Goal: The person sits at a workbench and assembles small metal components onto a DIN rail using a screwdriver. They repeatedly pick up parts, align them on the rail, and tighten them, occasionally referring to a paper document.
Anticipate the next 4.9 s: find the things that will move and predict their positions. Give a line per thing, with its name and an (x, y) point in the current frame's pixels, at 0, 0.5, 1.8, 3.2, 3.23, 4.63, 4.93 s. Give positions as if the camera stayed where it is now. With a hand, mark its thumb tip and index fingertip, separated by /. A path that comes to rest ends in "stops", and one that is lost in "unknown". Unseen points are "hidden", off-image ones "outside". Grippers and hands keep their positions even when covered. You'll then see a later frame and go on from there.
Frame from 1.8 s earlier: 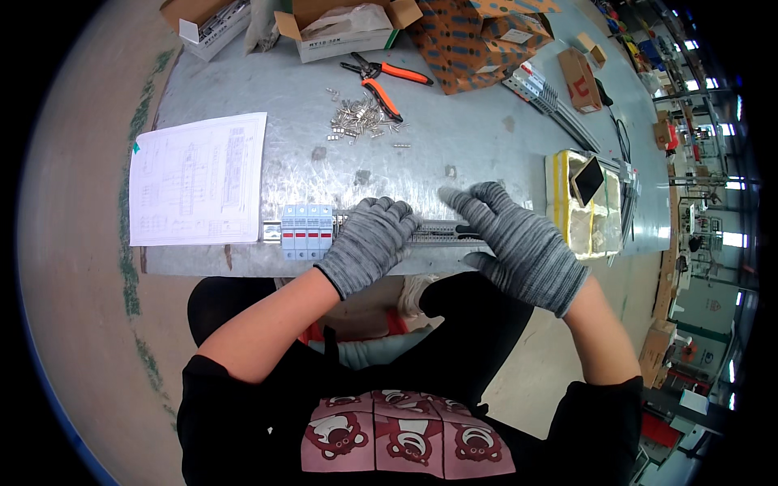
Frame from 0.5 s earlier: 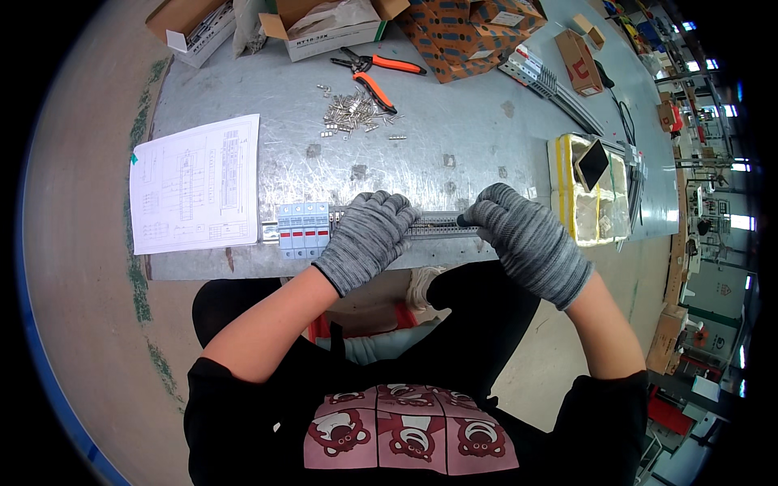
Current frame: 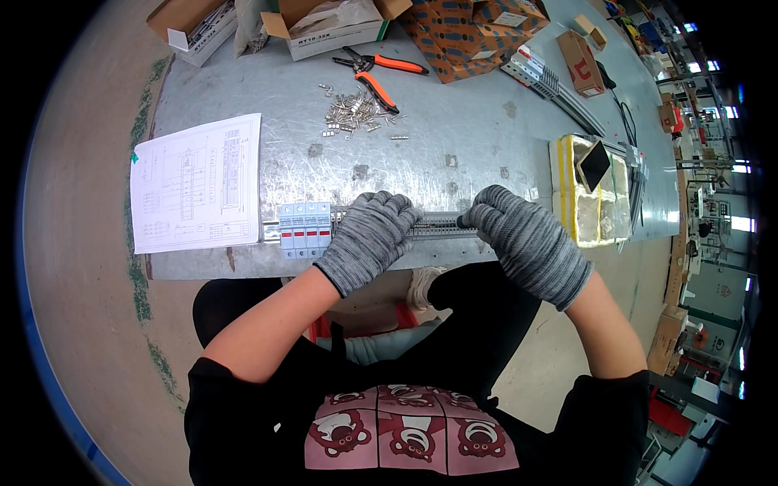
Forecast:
right hand: (495, 226)/(472, 218) (494, 228)/(468, 218) (469, 247)/(445, 208) (463, 234)/(433, 184) (460, 234)/(434, 186) (469, 216)/(454, 189) (459, 221)/(456, 186)

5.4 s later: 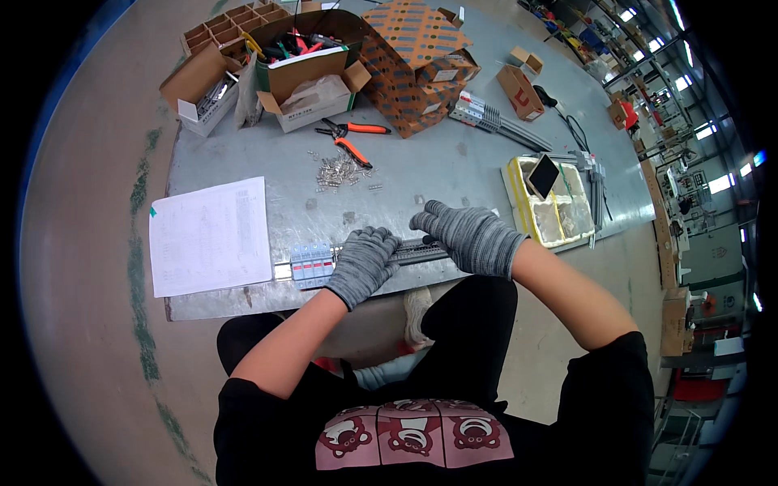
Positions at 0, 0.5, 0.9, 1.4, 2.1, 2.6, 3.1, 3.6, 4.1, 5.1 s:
right hand: (434, 249)/(423, 226) (440, 239)/(423, 216) (442, 246)/(418, 218) (444, 237)/(410, 210) (443, 239)/(432, 232) (446, 239)/(450, 228) (453, 246)/(440, 238) (451, 250)/(437, 242) (445, 252)/(439, 245) (445, 254)/(434, 247)

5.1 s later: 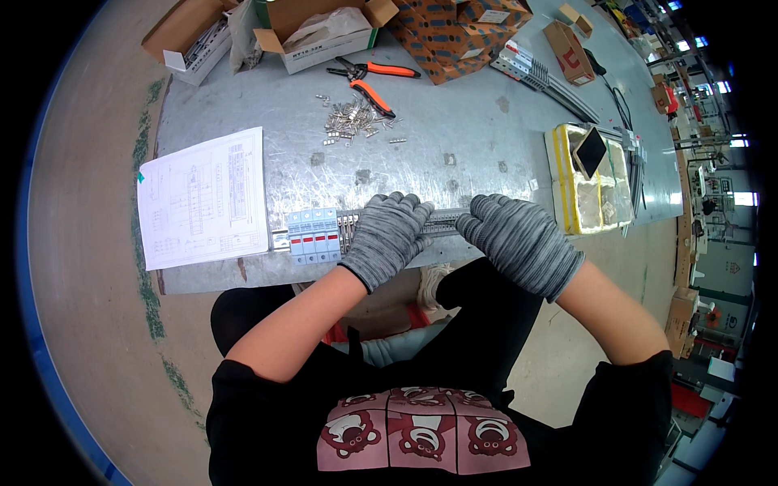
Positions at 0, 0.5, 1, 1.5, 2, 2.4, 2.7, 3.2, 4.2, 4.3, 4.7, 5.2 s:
black-handled screwdriver: hidden hidden hidden (482, 186) (452, 142) (458, 138) stops
left hand: (428, 239)/(425, 205) (427, 239)/(423, 205) (425, 239)/(420, 208) (428, 237)/(424, 204) (425, 246)/(422, 211) (419, 242)/(416, 207) (415, 243)/(412, 207) (388, 239)/(387, 203) (398, 243)/(402, 207) (399, 243)/(405, 208) stops
right hand: (478, 236)/(465, 224) (464, 239)/(453, 228) (461, 236)/(453, 223) (494, 190)/(491, 176) (470, 156)/(467, 143) (488, 355)/(467, 343) (577, 425)/(580, 435) (569, 174)/(576, 152) (585, 148)/(582, 146) (584, 147)/(581, 144) (595, 155)/(595, 154) (604, 165)/(604, 155)

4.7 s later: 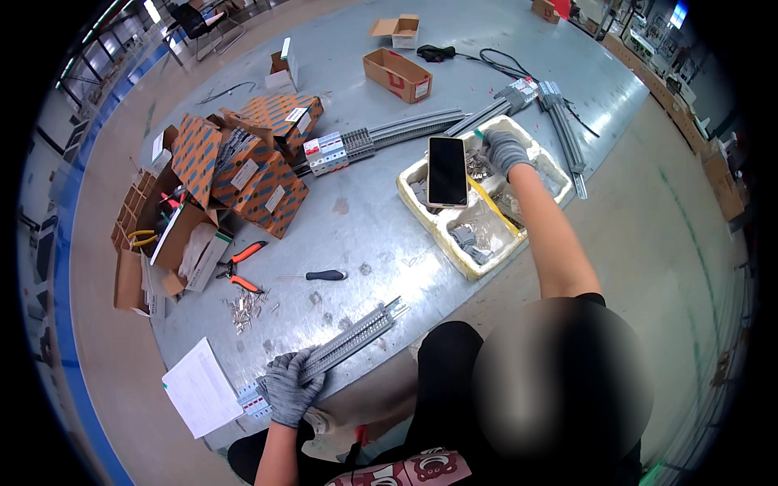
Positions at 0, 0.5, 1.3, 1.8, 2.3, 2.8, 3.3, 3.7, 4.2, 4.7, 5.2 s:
small gray plastic plate: hidden (436, 201) (370, 306) (338, 355) (335, 357) hidden hidden hidden hidden hidden hidden
left hand: (322, 376)/(307, 352) (324, 378)/(307, 354) (332, 373)/(314, 346) (332, 373)/(314, 347) (333, 370)/(316, 346) (332, 372)/(318, 347) (334, 372)/(321, 348) (334, 371)/(321, 348) (329, 383)/(306, 347) (311, 383)/(298, 353) (276, 398)/(263, 371)
right hand: (486, 150)/(487, 147) (436, 196)/(437, 179) (359, 359)/(362, 352) (341, 355)/(350, 355) (334, 356)/(344, 354) (334, 355)/(342, 354) (332, 359)/(341, 353) (342, 353)/(351, 347) (358, 344)/(359, 319) (393, 322)/(366, 303) (453, 270)/(453, 262)

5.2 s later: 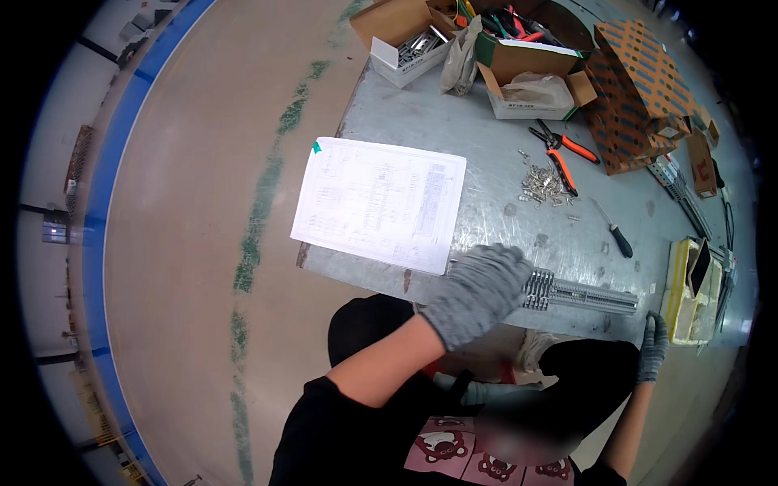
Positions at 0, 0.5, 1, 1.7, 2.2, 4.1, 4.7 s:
black-handled screwdriver: (614, 230) (615, 229) (617, 228) (576, 224) (475, 206) stops
left hand: (520, 299)/(524, 260) (414, 271)/(418, 228) (428, 262)/(424, 219) (430, 258)/(424, 219) stops
right hand: (652, 319)/(651, 313) (600, 234)/(611, 212) (624, 242)/(626, 228) (577, 241)/(581, 225) (488, 220)/(484, 207) (490, 227)/(483, 212) (488, 227)/(484, 213)

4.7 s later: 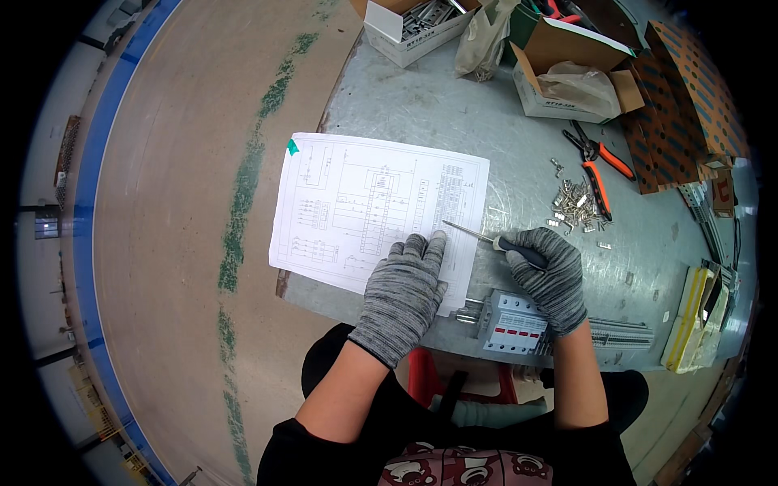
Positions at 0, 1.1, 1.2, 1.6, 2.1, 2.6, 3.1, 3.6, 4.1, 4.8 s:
black-handled screwdriver: (501, 244) (499, 246) (499, 245) (498, 246) (498, 246) (498, 245) (497, 245) (496, 244) (495, 244) (641, 231)
left hand: (440, 283)/(434, 233) (438, 294)/(437, 253) (439, 295)/(438, 253) (438, 293)/(433, 250) (437, 285)/(431, 238) (438, 284)/(431, 237) (438, 284)/(432, 236) (437, 284)/(431, 236) (438, 288)/(432, 243) (439, 262)/(430, 235)
right hand: (511, 257)/(507, 240) (510, 257)/(506, 242) (510, 257)/(506, 242) (510, 258)/(504, 242) (508, 257)/(503, 242) (507, 256)/(504, 242) (507, 256)/(504, 242) (506, 255)/(502, 242) (506, 255)/(501, 243) (656, 250)/(648, 210)

